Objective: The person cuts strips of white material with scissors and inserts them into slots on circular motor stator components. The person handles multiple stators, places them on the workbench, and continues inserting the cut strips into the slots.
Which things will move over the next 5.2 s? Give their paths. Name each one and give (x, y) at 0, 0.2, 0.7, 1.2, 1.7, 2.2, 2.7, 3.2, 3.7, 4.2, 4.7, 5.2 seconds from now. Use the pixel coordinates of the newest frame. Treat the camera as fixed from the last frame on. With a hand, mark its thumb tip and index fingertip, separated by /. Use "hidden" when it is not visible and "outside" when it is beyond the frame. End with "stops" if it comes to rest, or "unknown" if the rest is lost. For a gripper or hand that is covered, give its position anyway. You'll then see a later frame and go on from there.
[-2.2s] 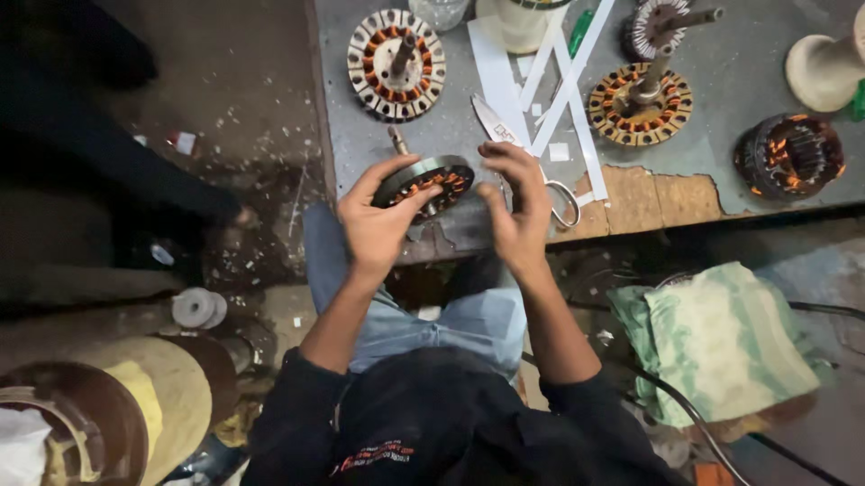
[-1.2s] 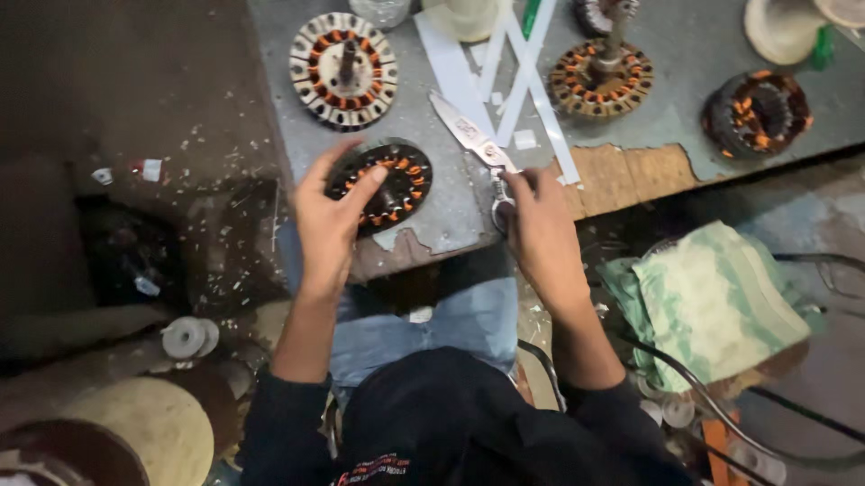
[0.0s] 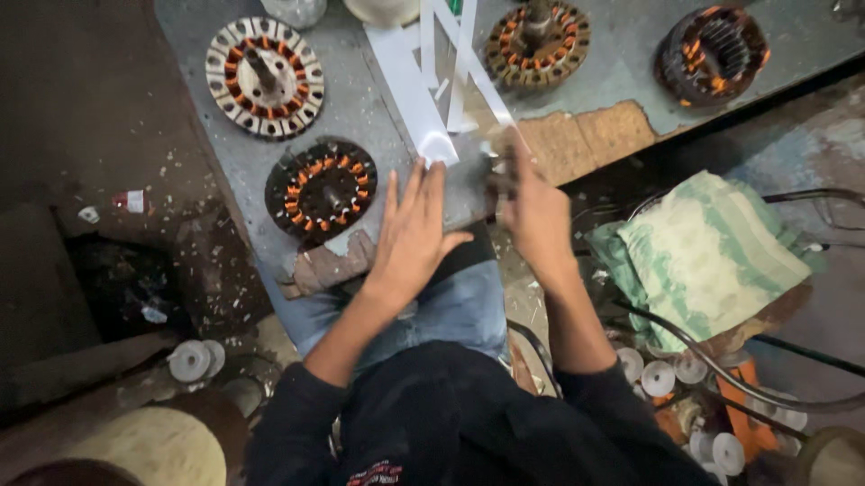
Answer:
large steel scissors: (496, 142) (598, 155) (520, 189) (519, 130) (505, 327) (473, 320) (475, 328) (473, 321) (483, 313) (481, 330) (492, 334) (487, 308)
white insulation strip: (411, 92) (442, 121) (470, 194) (431, 183) (434, 215) (441, 232) (438, 227) (442, 213) (449, 234) (457, 271) (470, 314) (456, 329)
left hand: (467, 239)/(436, 166) (452, 235)/(466, 198) (455, 267)/(440, 243) (426, 265)/(430, 257) (429, 264)/(426, 247) (425, 273)/(420, 252) (426, 277)/(418, 262) (436, 287)/(424, 255) (452, 314)/(433, 257) (451, 330)/(439, 275) (466, 367)/(452, 314) (448, 349)/(434, 280)
right hand: (507, 191)/(521, 122) (547, 193)/(593, 154) (468, 237)/(499, 196) (477, 163)/(529, 112) (506, 383)/(516, 340) (470, 384)/(476, 325) (470, 387)/(489, 322) (466, 379)/(486, 311) (468, 364)/(487, 315) (466, 390)/(490, 322) (468, 407)/(498, 338) (470, 369)/(490, 318)

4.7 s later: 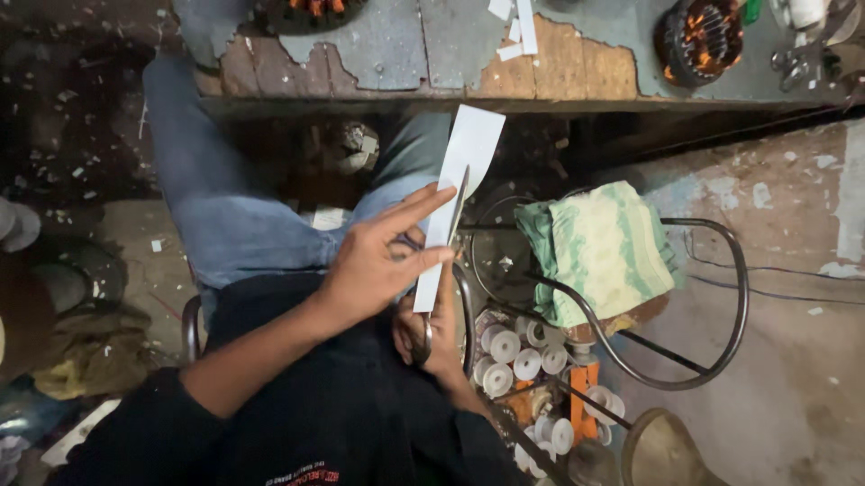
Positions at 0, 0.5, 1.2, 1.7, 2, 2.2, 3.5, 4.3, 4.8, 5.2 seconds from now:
black stator with copper windings and shaft: (311, 8) (311, 8) (311, 8) (311, 8) (311, 8) (311, 8) (311, 8) (311, 8) (311, 8) outside
large steel scissors: (449, 246) (446, 228) (436, 190) (477, 127) outside outside (396, 210) (437, 26) (456, 19) (456, 19)
white insulation strip: (446, 209) (425, 221) (403, 203) (395, 131) (375, 95) (342, 110) (412, 73) (431, 21) stops
narrow white insulation strip: hidden hidden hidden (412, 75) outside stops
small white insulation piece: hidden hidden hidden hidden hidden hidden hidden (341, 74) (431, 80) (397, 30)
left hand: (439, 251)/(448, 185) (425, 227)/(435, 147) (402, 155)/(400, 160) (387, 112)/(394, 107) (378, 68)/(383, 65) (369, 58)/(377, 58) (339, 78)/(329, 53) (332, 82)/(337, 64) outside (343, 29)/outside
right hand: (403, 312)/(449, 256) (408, 281)/(440, 239) (393, 261)/(433, 208) (424, 138)/(498, 83) outside (423, 4)/outside (399, 262)/(393, 204) (429, 81)/(448, 13) (440, 84)/(445, 69) (406, 46)/(409, 23)

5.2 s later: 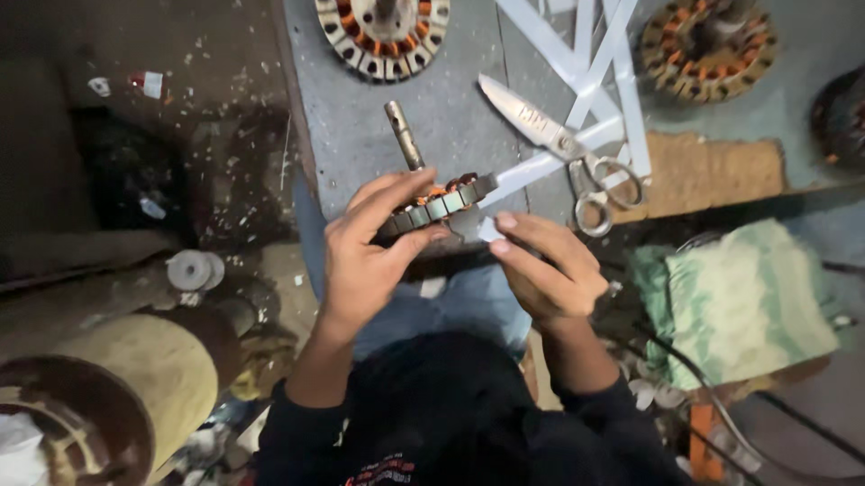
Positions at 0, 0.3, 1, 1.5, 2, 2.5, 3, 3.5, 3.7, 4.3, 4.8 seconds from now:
black stator with copper windings and shaft: (435, 205) (430, 216) (429, 224) (435, 218) (471, 208) (420, 264) (429, 260) (436, 241) (425, 217) (418, 210) (409, 182)
small white insulation piece: (491, 231) (458, 225) (452, 220) (455, 219) (451, 235) (447, 249) (443, 263) hidden hidden hidden hidden
left hand: (438, 232)/(422, 178) (439, 235)/(427, 186) (431, 230)/(428, 192) (434, 239)/(434, 196) (454, 244)/(450, 199) (442, 295)/(421, 250) (450, 292)/(434, 250) (452, 259)/(444, 213) (439, 250)/(402, 182) (432, 233)/(421, 202) (411, 203)/(378, 192)
right hand: (499, 237)/(503, 234) (462, 235)/(460, 230) (449, 223)/(443, 216) (478, 242)/(451, 222) (513, 238)/(481, 223) (443, 260)/(440, 234) (461, 272)/(456, 238) (448, 239)/(462, 241) (454, 223)/(457, 220) (470, 215)/(458, 215) (606, 231)/(604, 183)

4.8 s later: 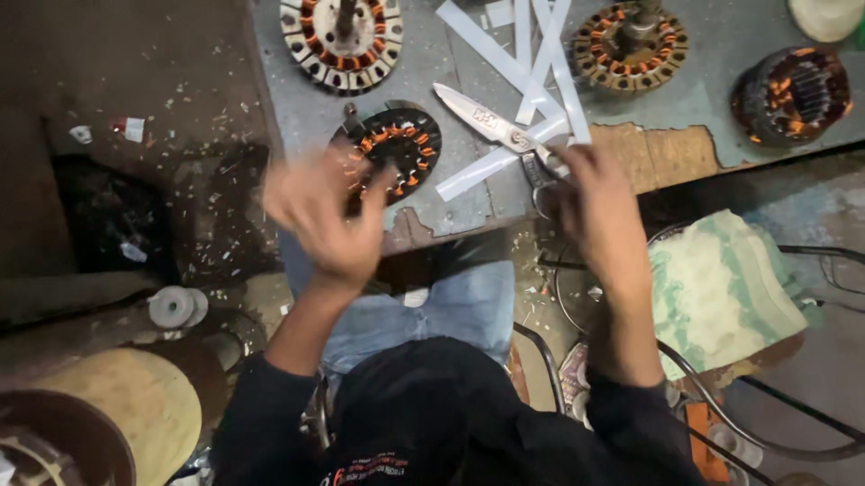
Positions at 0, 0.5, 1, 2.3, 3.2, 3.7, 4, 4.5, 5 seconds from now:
black stator with copper windings and shaft: (388, 151) (388, 151) (388, 151) (388, 151) (419, 197) (417, 192) (421, 191) (425, 188) (417, 226)
large steel scissors: (519, 139) (559, 156) (480, 307) (505, 123) stops
white insulation strip: (497, 161) (492, 177) (488, 188) (500, 175) stops
small white insulation piece: hidden hidden hidden (503, 199) (444, 205) (441, 195) (442, 195) hidden hidden
left hand: (382, 170)/(351, 158) (446, 260)/(461, 237) (430, 233)/(426, 212) (397, 152)/(371, 109) (426, 217)/(412, 168) (423, 205)/(419, 169) (424, 209)/(419, 166) (426, 212)/(422, 166) (437, 247)/(407, 193)
right hand: (561, 191)/(553, 145) (588, 222)/(610, 154) (478, 375)/(480, 295) (510, 203)/(511, 187) (450, 211)/(445, 203) (441, 208)/(437, 198) (453, 212)/(434, 193) (453, 211)/(437, 181) (434, 226)/(437, 191)

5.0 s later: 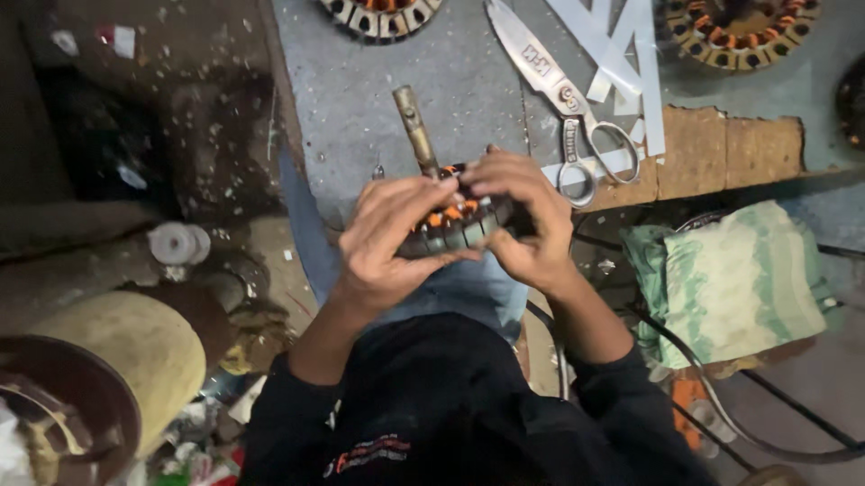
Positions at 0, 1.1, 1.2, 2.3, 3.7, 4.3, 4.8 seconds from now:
black stator with copper windings and shaft: (449, 219) (441, 194) (446, 194) (429, 152) (382, 167) stops
large steel scissors: (568, 99) (568, 99) (568, 99) (566, 112) (493, 270) (559, 135) (576, 112)
white insulation strip: (562, 173) (562, 173) (562, 173) (562, 173) (521, 187) (547, 139) (547, 139)
small white insulation piece: hidden hidden hidden hidden hidden (471, 215) (543, 221)
left hand: (473, 252)/(447, 187) (464, 214)/(448, 167) (461, 218)/(438, 159) (425, 129)/(408, 89) (467, 218)/(461, 185) (460, 224)/(469, 198) (463, 214)/(412, 176)
right hand: (471, 225)/(481, 182) (471, 194)/(481, 193) (478, 186)/(482, 185) (567, 179)/(555, 133) (479, 322)/(489, 267) (543, 211)/(585, 134) (545, 216)/(551, 204)

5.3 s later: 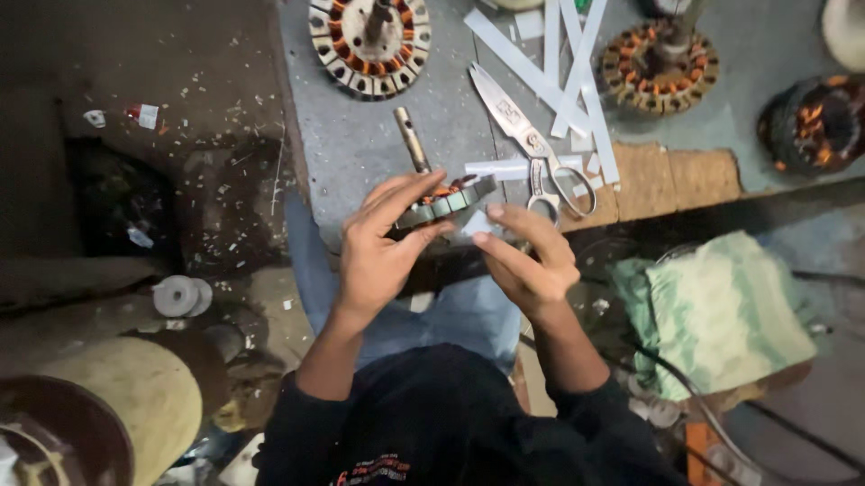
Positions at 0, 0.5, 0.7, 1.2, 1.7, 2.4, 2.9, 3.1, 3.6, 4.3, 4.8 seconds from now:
black stator with copper windings and shaft: (437, 205) (447, 209) (447, 206) (448, 199) (447, 203) (435, 241) (435, 234) (439, 222) (426, 203) (425, 200) (418, 180)
large steel scissors: (532, 142) (532, 142) (532, 142) (532, 142) (532, 142) (532, 142) (532, 142) (532, 142) (532, 142) (532, 142) (532, 162)
left hand: (444, 230)/(435, 180) (453, 237)/(447, 192) (451, 230)/(449, 189) (448, 230)/(452, 187) (450, 236)/(452, 190) (461, 272)/(446, 235) (461, 270)/(450, 232) (460, 252)/(446, 207) (445, 227)/(410, 165) (434, 221)/(426, 188) (465, 232)/(462, 197)
right hand: (483, 235)/(484, 231) (470, 229)/(472, 224) (466, 229)/(466, 226) (481, 235)/(467, 217) (486, 242)/(469, 219) (452, 251)/(456, 225) (452, 251)/(468, 220) (450, 238)/(471, 236) (461, 207)/(459, 204) (464, 203)/(455, 202) (561, 237)/(557, 192)

